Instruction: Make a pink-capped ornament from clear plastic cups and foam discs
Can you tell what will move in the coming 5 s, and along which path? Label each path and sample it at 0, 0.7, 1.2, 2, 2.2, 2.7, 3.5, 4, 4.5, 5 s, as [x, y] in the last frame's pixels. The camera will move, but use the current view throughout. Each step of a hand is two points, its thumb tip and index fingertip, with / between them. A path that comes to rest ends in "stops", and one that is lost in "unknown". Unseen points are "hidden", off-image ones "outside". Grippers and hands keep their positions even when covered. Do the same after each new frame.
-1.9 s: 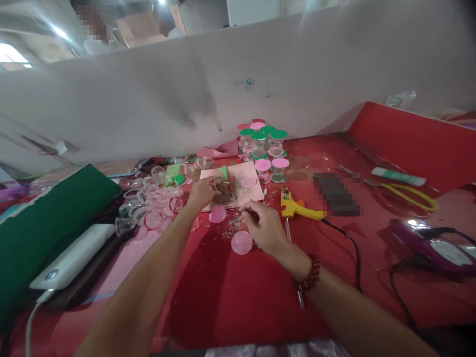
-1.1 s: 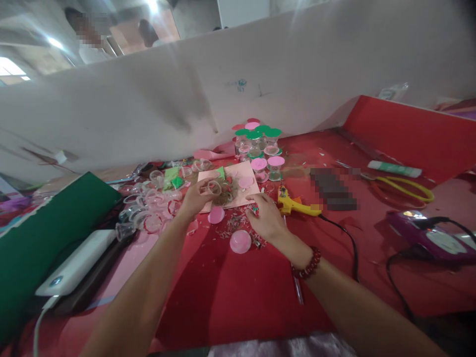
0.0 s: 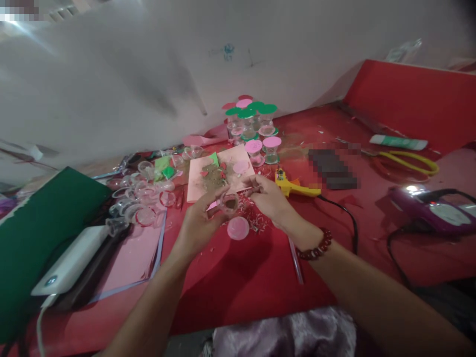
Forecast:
clear plastic cup: [229, 204] [240, 218] [240, 218] [240, 218] [240, 218] [241, 219] [240, 219] [240, 220] [238, 219] [235, 221]
left hand: [234, 213]/[230, 187] [242, 232]/[241, 204] [243, 235]/[238, 205] [242, 233]/[235, 205] [242, 234]/[234, 205] [244, 234]/[237, 205] [245, 234]/[236, 206] [245, 234]/[236, 208] [244, 233]/[235, 208] [241, 233]/[234, 209]
right hand: [253, 196]/[242, 184] [259, 201]/[245, 192] [257, 205]/[245, 202] [257, 209]/[244, 205] [257, 209]/[244, 206] [256, 210]/[243, 208] [254, 214]/[239, 212] [253, 213]/[239, 213] [248, 207]/[242, 207] [244, 209]/[241, 208]

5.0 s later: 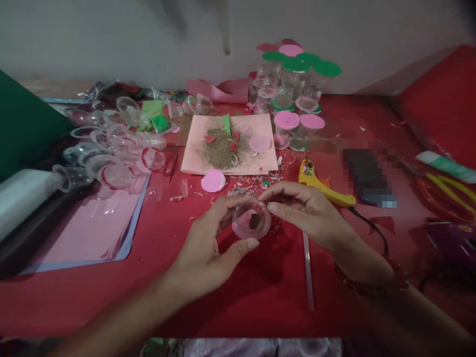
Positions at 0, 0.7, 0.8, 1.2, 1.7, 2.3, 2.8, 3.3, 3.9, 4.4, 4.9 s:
clear plastic cup: [251, 220] [246, 219] [246, 219] [245, 220] [243, 222] [243, 223] [243, 223] [243, 222] [244, 221] [246, 213] [249, 210]
left hand: [257, 239]/[253, 204] [252, 236]/[252, 204] [252, 235]/[251, 203] [250, 237]/[249, 204] [248, 240]/[246, 207] [247, 241]/[245, 209] [248, 241]/[244, 208] [247, 240]/[244, 209] [249, 241]/[245, 207] [254, 229]/[250, 202] [253, 222]/[249, 199]
right hand: [267, 206]/[260, 203] [262, 212]/[253, 203] [262, 211]/[254, 203] [262, 213]/[252, 203] [262, 218]/[251, 206] [267, 212]/[257, 209] [269, 207]/[260, 207] [271, 205]/[261, 207] [271, 208]/[260, 207] [271, 199]/[262, 199] [276, 199]/[265, 197]

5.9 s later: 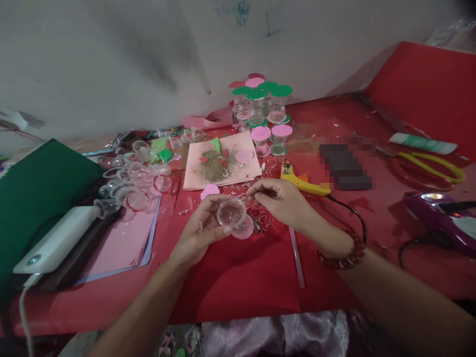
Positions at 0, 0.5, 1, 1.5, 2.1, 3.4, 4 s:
clear plastic cup: [231, 213] [219, 205] [209, 201] [198, 188] [197, 159] [181, 188] [213, 211]
left hand: [231, 228]/[229, 201] [218, 216]/[217, 194] [208, 209]/[207, 189] [201, 185]/[197, 176] [206, 166]/[200, 149] [195, 184]/[187, 175] [230, 223]/[225, 210]
right hand: [256, 199]/[247, 199] [238, 220]/[237, 216] [240, 220]/[233, 219] [240, 203]/[248, 215] [245, 202]/[248, 214] [244, 205]/[246, 212] [237, 210]/[236, 218]

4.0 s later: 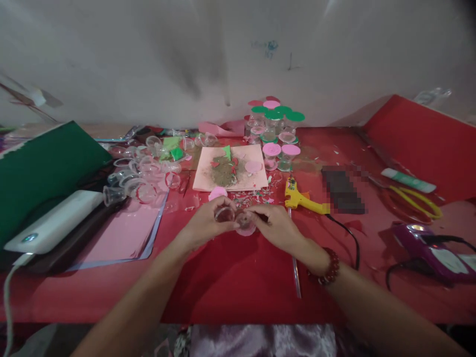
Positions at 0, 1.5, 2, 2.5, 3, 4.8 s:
clear plastic cup: [224, 212] [238, 221] [236, 221] [236, 222] [236, 222] [186, 197]
left hand: [240, 225]/[235, 213] [244, 229]/[243, 220] [247, 229]/[244, 221] [244, 228]/[242, 222] [246, 229]/[242, 223] [196, 191]/[186, 189]
right hand: [246, 215]/[243, 223] [249, 212]/[250, 216] [243, 222]/[244, 224] [244, 224]/[243, 219] [245, 220]/[245, 218] [265, 198]/[259, 197]

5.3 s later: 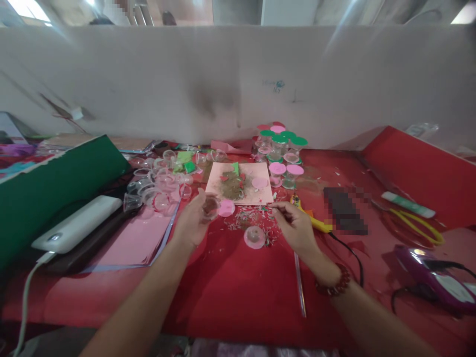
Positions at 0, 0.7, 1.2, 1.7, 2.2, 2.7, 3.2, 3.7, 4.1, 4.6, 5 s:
clear plastic cup: [209, 206] [222, 204] [230, 208] [230, 202] [231, 201] [233, 203] [235, 206] [235, 207] [235, 207] [233, 205] [231, 205]
yellow hot glue gun: [310, 218] [310, 218] [299, 213] [301, 214] [320, 201] [279, 208] [282, 209] [281, 210] stops
left hand: [209, 190]/[214, 197] [226, 205]/[224, 195] [227, 201]/[232, 198] [228, 202]/[232, 207] [232, 207]/[231, 210] [232, 208]/[231, 208] [232, 209]/[229, 208] [232, 209]/[229, 208] [232, 209]/[228, 208] [229, 208]/[225, 206] [228, 207]/[224, 205]
right hand: [273, 211]/[269, 209] [271, 212]/[270, 219] [300, 217]/[290, 204] [315, 226]/[308, 213] [306, 210]/[305, 210] [270, 221]/[271, 227] [277, 220]/[276, 229] [273, 222]/[275, 230] [272, 222]/[276, 232] [271, 223]/[278, 234] [270, 225]/[279, 236]

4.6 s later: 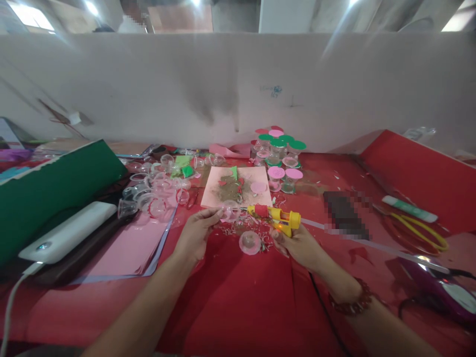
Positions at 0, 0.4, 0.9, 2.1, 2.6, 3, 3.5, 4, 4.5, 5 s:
clear plastic cup: [231, 211] [229, 211] [228, 211] [232, 213] [232, 213] [228, 211] [228, 211] [227, 209] [236, 212] [254, 225]
yellow hot glue gun: [280, 217] [279, 218] [277, 220] [280, 217] [277, 220] [275, 222] [278, 220] [298, 209] [303, 215] [309, 216]
left hand: [227, 214]/[223, 212] [226, 213]/[222, 211] [226, 212]/[222, 212] [230, 216]/[227, 214] [231, 215]/[227, 217] [228, 213]/[224, 212] [226, 213]/[222, 211] [225, 212]/[220, 209] [229, 215]/[231, 213] [237, 234]/[252, 233]
right hand: [270, 230]/[278, 241] [269, 232]/[279, 244] [267, 235]/[276, 245] [269, 229]/[280, 244] [264, 234]/[277, 244] [263, 236]/[275, 243] [266, 233]/[278, 246] [291, 216]/[294, 216] [311, 222]/[307, 213] [259, 253]/[264, 209]

